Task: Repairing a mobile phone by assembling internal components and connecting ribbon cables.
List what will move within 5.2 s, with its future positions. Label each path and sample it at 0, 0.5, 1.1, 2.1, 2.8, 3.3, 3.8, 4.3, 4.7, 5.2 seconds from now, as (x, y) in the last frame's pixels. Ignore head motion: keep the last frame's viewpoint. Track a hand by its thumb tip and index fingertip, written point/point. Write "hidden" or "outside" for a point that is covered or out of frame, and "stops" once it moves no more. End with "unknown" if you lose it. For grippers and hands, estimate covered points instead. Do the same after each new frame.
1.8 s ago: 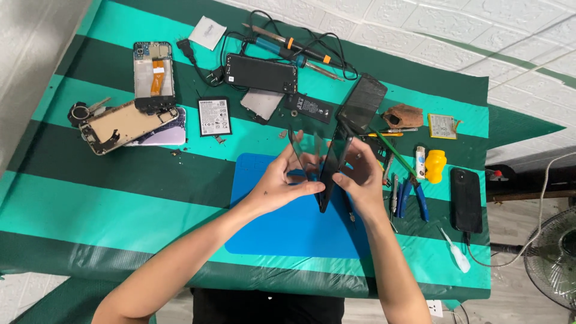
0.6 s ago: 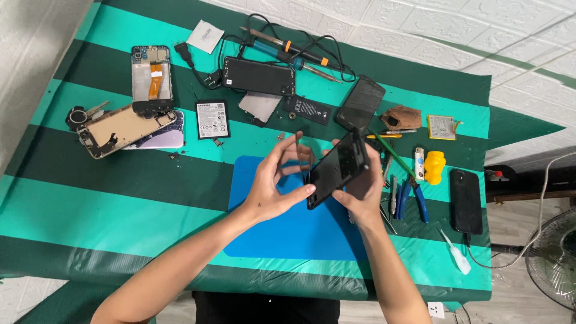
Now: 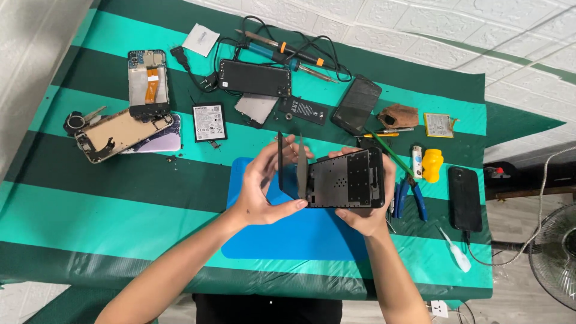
smartphone body with screen and circuit board: (337, 179) (338, 180) (335, 180) (329, 171) (316, 167) (317, 167) (314, 168) (316, 166) (314, 166) (324, 154)
left hand: (309, 205)/(295, 136) (306, 203)/(291, 136) (303, 200)/(290, 130) (310, 187)/(301, 140) (317, 181)/(310, 159) (313, 190)/(313, 159) (304, 185)/(311, 158) (307, 179)/(310, 158) (301, 175)/(312, 157) (306, 173)/(288, 133)
right hand: (329, 210)/(370, 154) (329, 210)/(371, 156) (328, 209)/(369, 154) (330, 184)/(356, 137) (318, 176)/(334, 145) (314, 180)/(330, 141) (340, 207)/(346, 198) (342, 207)/(346, 194) (347, 166)/(337, 152) (357, 160)/(355, 147)

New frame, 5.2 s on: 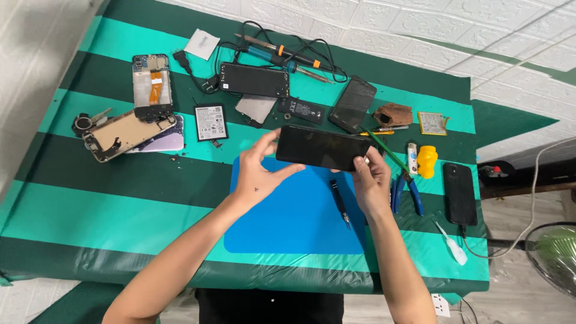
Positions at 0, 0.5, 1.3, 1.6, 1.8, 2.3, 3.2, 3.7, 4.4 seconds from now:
smartphone body with screen and circuit board: (322, 149) (321, 147) (322, 145) (323, 145) (323, 147) (313, 148) (298, 156) (298, 157) (294, 159)
black phone back cover: hidden hidden hidden hidden hidden (313, 149) (299, 153) stops
left hand: (305, 168)/(287, 129) (295, 156)/(287, 136) (281, 147)/(288, 134) (280, 148)/(287, 132) (276, 144)/(287, 133) (281, 143)/(283, 140) (299, 164)/(283, 122) stops
right hand: (354, 155)/(352, 142) (353, 155)/(349, 141) (357, 154)/(349, 140) (357, 154)/(350, 144) (356, 160)/(352, 150) (343, 168)/(341, 160) (326, 180)/(324, 165) (323, 182)/(321, 159) (312, 191)/(311, 163)

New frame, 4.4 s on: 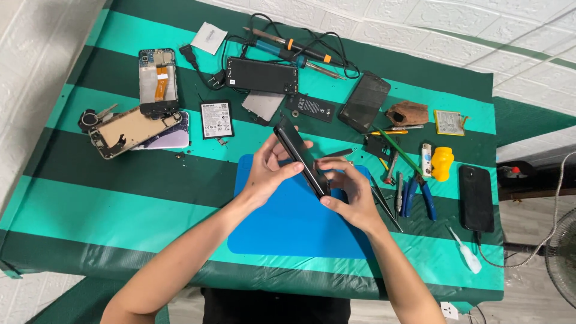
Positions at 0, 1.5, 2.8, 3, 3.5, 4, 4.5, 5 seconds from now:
smartphone body with screen and circuit board: (301, 160) (298, 155) (295, 156) (293, 155) (279, 146) (263, 137) (272, 137) (291, 144)
black phone back cover: (304, 157) (301, 152) (338, 129) (351, 135) (370, 126) (352, 150) (332, 129) (336, 123)
left hand: (304, 166)/(294, 124) (310, 176)/(293, 130) (290, 154)/(297, 143) (271, 132)/(300, 135) (234, 136)/(273, 128) (217, 133)/(245, 121) (225, 133)/(258, 123) (249, 138)/(275, 131)
right hand: (319, 195)/(319, 165) (312, 191)/(316, 167) (375, 148)/(350, 144) (388, 147)/(367, 148) (404, 143)/(388, 145) (395, 140)/(381, 138) (359, 149)/(378, 127) (353, 152)/(369, 126)

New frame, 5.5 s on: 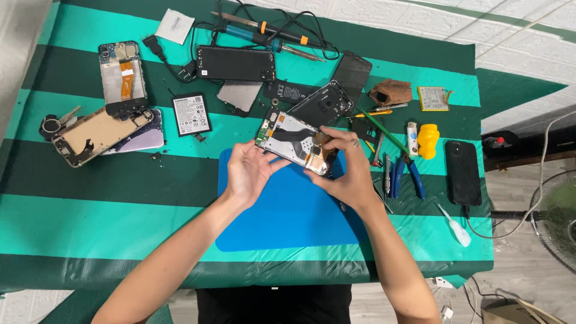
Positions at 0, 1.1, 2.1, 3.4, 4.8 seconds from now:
smartphone body with screen and circuit board: (296, 142) (288, 174) (296, 149) (299, 182) (301, 183)
black precision screwdriver: (339, 202) (339, 202) (339, 202) (327, 166) (327, 184)
left hand: (251, 142)/(274, 128) (276, 196)/(296, 146) (288, 179)/(281, 120) (292, 204)/(307, 160) (300, 201)/(304, 195)
right hand: (305, 170)/(324, 148) (303, 193)/(306, 158) (332, 176)/(334, 157) (329, 185)/(338, 149) (318, 195)/(331, 183)

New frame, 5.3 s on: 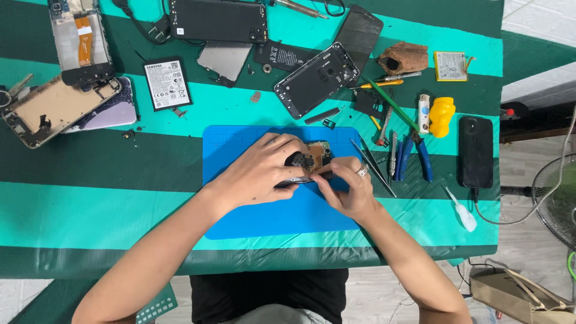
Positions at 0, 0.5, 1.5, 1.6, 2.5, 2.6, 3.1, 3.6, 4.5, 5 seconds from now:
right hand: (314, 176)/(329, 165) (310, 180)/(327, 172) (310, 179)/(320, 173) (312, 178)/(320, 173) (319, 182)/(317, 173) (311, 186)/(320, 174) (312, 184)/(320, 183) (318, 187)/(323, 185) (315, 188)/(316, 172) (315, 179)/(323, 164)

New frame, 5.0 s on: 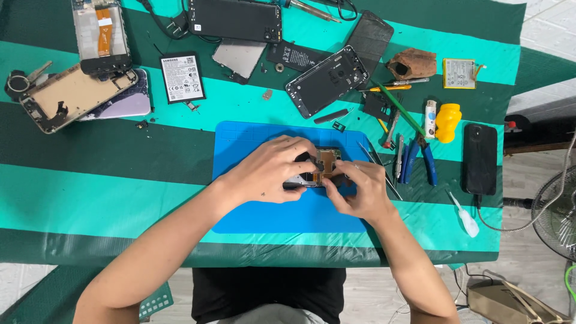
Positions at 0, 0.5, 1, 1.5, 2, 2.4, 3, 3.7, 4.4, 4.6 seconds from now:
black precision screwdriver: (340, 178) (355, 168) (369, 163) (362, 163) (361, 162) (359, 162) (348, 166) (340, 168) (338, 168) (334, 169)
left hand: (303, 186)/(316, 171) (313, 189)/(311, 177) (290, 137)/(285, 141) (271, 123)/(269, 126) (230, 129)/(235, 133) (224, 126)/(230, 129) (238, 123)/(245, 122) (303, 189)/(311, 158) stops
right hand: (324, 176)/(333, 162) (338, 168)/(365, 145) (347, 163)/(385, 144) (344, 162)/(376, 142) (343, 159)/(372, 139) (340, 163)/(367, 141) (334, 168)/(354, 143) (326, 167)/(341, 150) (326, 167)/(338, 149) (319, 165)/(332, 149)

